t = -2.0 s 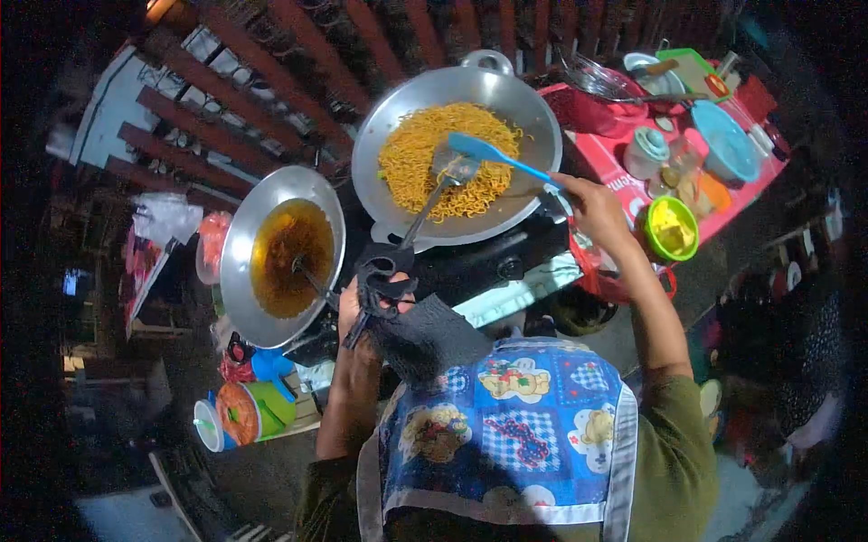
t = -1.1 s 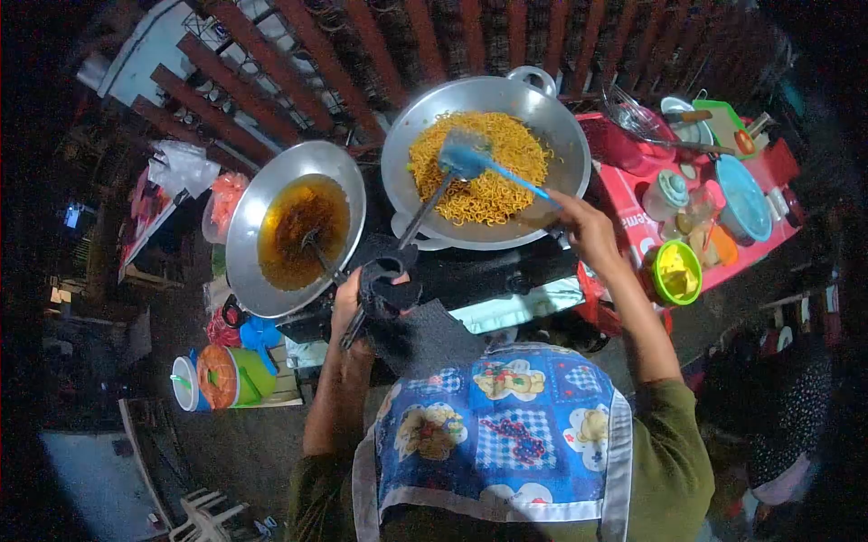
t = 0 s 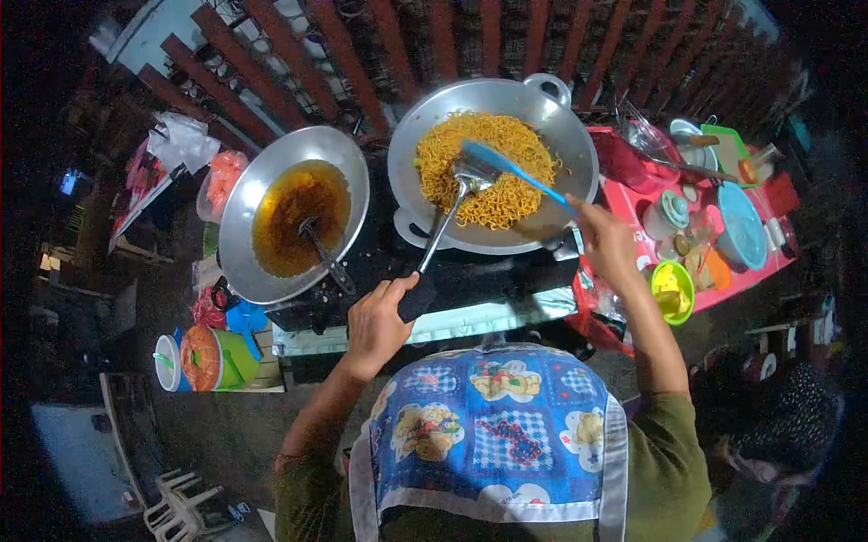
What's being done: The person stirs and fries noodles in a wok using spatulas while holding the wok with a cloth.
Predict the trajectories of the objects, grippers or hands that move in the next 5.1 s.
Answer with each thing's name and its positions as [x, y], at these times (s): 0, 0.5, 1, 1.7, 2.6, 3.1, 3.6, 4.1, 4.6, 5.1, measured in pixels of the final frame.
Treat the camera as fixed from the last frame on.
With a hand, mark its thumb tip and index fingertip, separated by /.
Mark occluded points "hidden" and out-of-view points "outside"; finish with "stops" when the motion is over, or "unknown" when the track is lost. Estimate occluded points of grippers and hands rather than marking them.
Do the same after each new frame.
long metal spatula: [446, 221] [440, 221] [447, 224] [447, 209] [435, 213] [427, 221] [430, 224] [418, 220] [286, 228] [354, 266]
blue silicone spatula: [515, 171] [526, 166] [504, 172] [547, 169] [550, 166] [528, 157] [528, 160] [519, 184] [434, 261] [375, 215]
dark cloth: [415, 297] [414, 297] [419, 302] [415, 295] [405, 299] [404, 302] [407, 299] [400, 307] [290, 316] [345, 328]
left hand: [416, 316]/[412, 278] [419, 312]/[411, 275] [415, 316]/[416, 281] [419, 306]/[415, 269] [406, 296]/[400, 277] [399, 295]/[395, 282] [398, 294]/[406, 295] [393, 298]/[398, 276] [284, 316]/[272, 285] [349, 334]/[336, 295]
right hand: [586, 223]/[572, 198] [578, 228]/[569, 202] [567, 230]/[553, 207] [593, 223]/[588, 197] [594, 209]/[592, 194] [563, 217]/[565, 201] [547, 229]/[552, 214] [548, 247]/[552, 227] [491, 316]/[470, 283] [393, 279]/[388, 253]

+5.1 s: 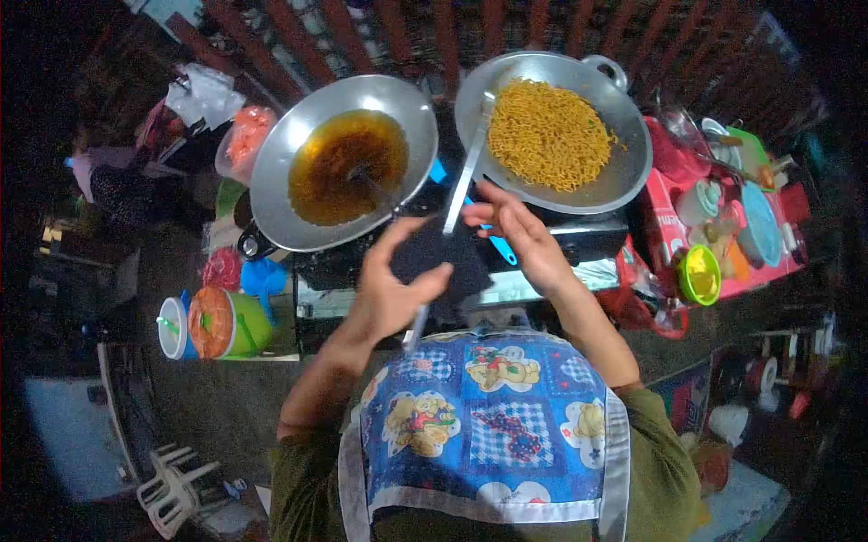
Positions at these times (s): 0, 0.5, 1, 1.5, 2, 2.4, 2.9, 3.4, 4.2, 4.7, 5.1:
long metal spatula: [461, 192] [647, 131] [660, 123] [664, 108] [604, 78] [610, 54] [599, 59] [554, 61] [619, 62] [587, 83] [631, 56]
dark cloth: [441, 263] [479, 248] [483, 191] [480, 196] [480, 195] [484, 188] stops
left hand: [447, 270]/[432, 224] [465, 218]/[487, 224] [495, 170]/[464, 173] [492, 168]/[455, 184] [484, 175]/[455, 195] [489, 174]/[467, 185] [490, 174]/[465, 181] [493, 177]/[473, 183] [495, 173]/[456, 185] [495, 179]/[464, 188] [496, 174]/[467, 184]
right hand: [495, 214]/[482, 191] [659, 172]/[656, 161] [668, 136]/[669, 126] [687, 115]/[687, 109] [603, 79]/[597, 76] [618, 52]/[616, 49] [616, 58]/[605, 52] [577, 60]/[553, 58] [629, 62]/[625, 56] [582, 90]/[575, 84] [635, 57]/[634, 54]

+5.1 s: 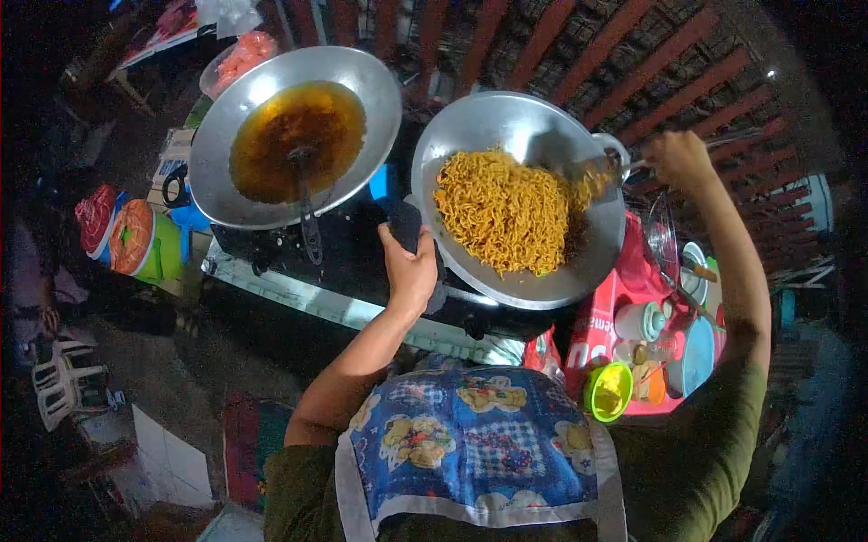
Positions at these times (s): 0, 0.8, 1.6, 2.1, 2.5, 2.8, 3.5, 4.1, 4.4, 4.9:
long metal spatula: [651, 161] [640, 176] [622, 166] [583, 169] [621, 188] [592, 197] [634, 200] [629, 189] [628, 162] [595, 179]
left hand: [426, 226]/[396, 219] [424, 225]/[400, 216] [423, 223]/[381, 213] [420, 223]/[373, 214] [419, 227]/[391, 218] [424, 223]/[394, 212] [418, 227]/[389, 217] [421, 224]/[390, 213] [420, 226]/[390, 216] [425, 225]/[381, 214]
right hand: [655, 164]/[655, 160] [637, 178]/[637, 171] [618, 170]/[619, 163] [569, 168]/[565, 165] [614, 191]/[617, 187] [568, 194]/[568, 190] [621, 205]/[628, 196] [605, 182]/[607, 177] [623, 165]/[628, 160] [570, 181]/[573, 173]

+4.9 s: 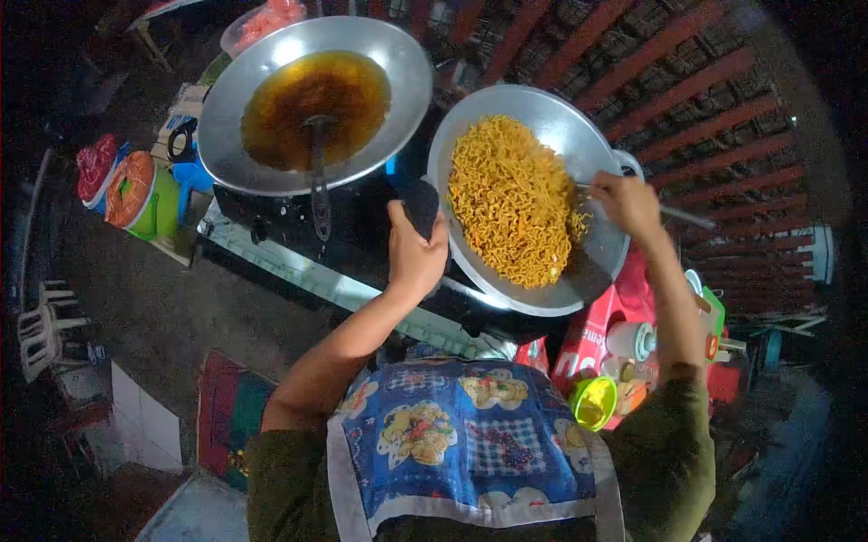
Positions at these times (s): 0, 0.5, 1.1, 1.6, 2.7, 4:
long metal spatula: [617, 196] [630, 206] [638, 190] [600, 230] [632, 247] [643, 269]
left hand: [444, 216]/[398, 197] [439, 216]/[409, 204] [437, 216]/[407, 203] [437, 216]/[407, 203] [441, 219]/[412, 207] [445, 227]/[418, 208]
right hand: [592, 193]/[596, 186] [614, 207]/[616, 199] [633, 196]/[636, 189] [577, 229]/[578, 224] [598, 248]/[608, 240] [641, 272]/[645, 270]

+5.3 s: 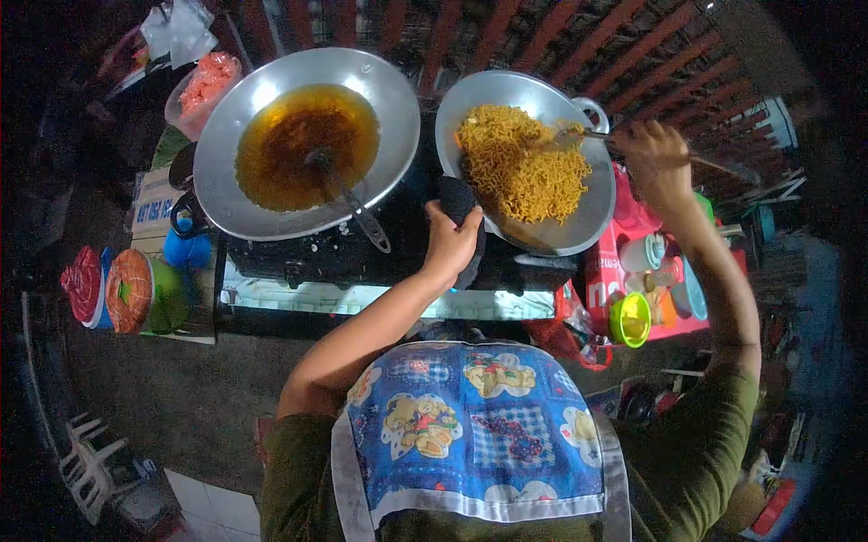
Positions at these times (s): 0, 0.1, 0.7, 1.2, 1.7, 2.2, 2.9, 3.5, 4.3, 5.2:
long metal spatula: [631, 142] [635, 148] [564, 190] [611, 178] [634, 165] [630, 163] [525, 216] [452, 233] [511, 218] [474, 230]
blue silicone spatula: hidden hidden hidden hidden hidden hidden hidden hidden [613, 233] [547, 178]
dark cloth: [458, 206] [459, 206] [459, 207] [456, 213] [453, 212] [453, 213] [468, 283] [416, 318] [451, 301] [439, 311]
left hand: [479, 209]/[448, 199] [477, 208]/[447, 201] [478, 207]/[445, 199] [481, 209]/[441, 199] [470, 209]/[434, 198] [468, 206]/[434, 196] [493, 299]/[478, 254] [423, 308]/[413, 251] [456, 292]/[462, 246] [448, 301]/[451, 261]
right hand: [628, 149]/[624, 139] [643, 156]/[641, 152] [559, 185]/[560, 184] [620, 192]/[616, 185] [633, 167]/[632, 160] [637, 172]/[637, 164] [506, 223]/[506, 215] [421, 249]/[423, 238] [596, 310]/[614, 287] [551, 248]/[557, 223]

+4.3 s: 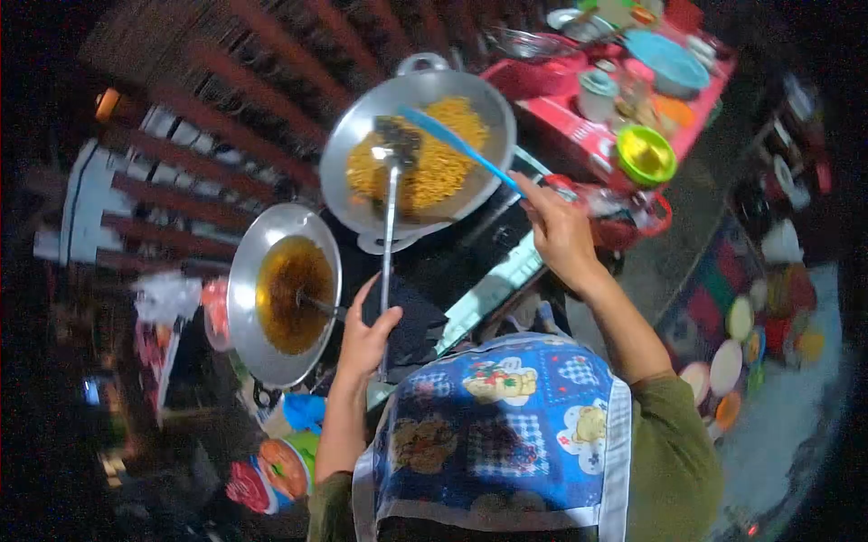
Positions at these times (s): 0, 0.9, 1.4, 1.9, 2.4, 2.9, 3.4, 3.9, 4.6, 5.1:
long metal spatula: [389, 230] [386, 258] [378, 244] [372, 247] [382, 243] [361, 237] [355, 240] [358, 240] [372, 240] [322, 268]
blue silicone spatula: [464, 148] [422, 155] [421, 159] [412, 152] [434, 127] [405, 156] [407, 164] [429, 127] [401, 160] [444, 167]
dark cloth: [407, 318] [415, 329] [405, 327] [405, 324] [384, 320] [285, 360] [281, 363] [288, 371] [297, 366] [358, 345]
left hand: [399, 312]/[383, 278] [409, 319]/[397, 289] [396, 310]/[384, 294] [395, 315]/[378, 290] [394, 318]/[378, 287] [339, 312]/[339, 281] [330, 312]/[331, 285] [334, 318]/[334, 291] [350, 327]/[345, 290] [343, 334]/[327, 311]
right hand: [531, 209]/[517, 179] [476, 196]/[463, 174] [481, 199]/[459, 171] [475, 193]/[457, 169] [489, 168]/[483, 156] [479, 148]/[457, 141] [477, 155]/[447, 144] [505, 136]/[472, 122] [478, 159]/[449, 139] [515, 182]/[513, 189]

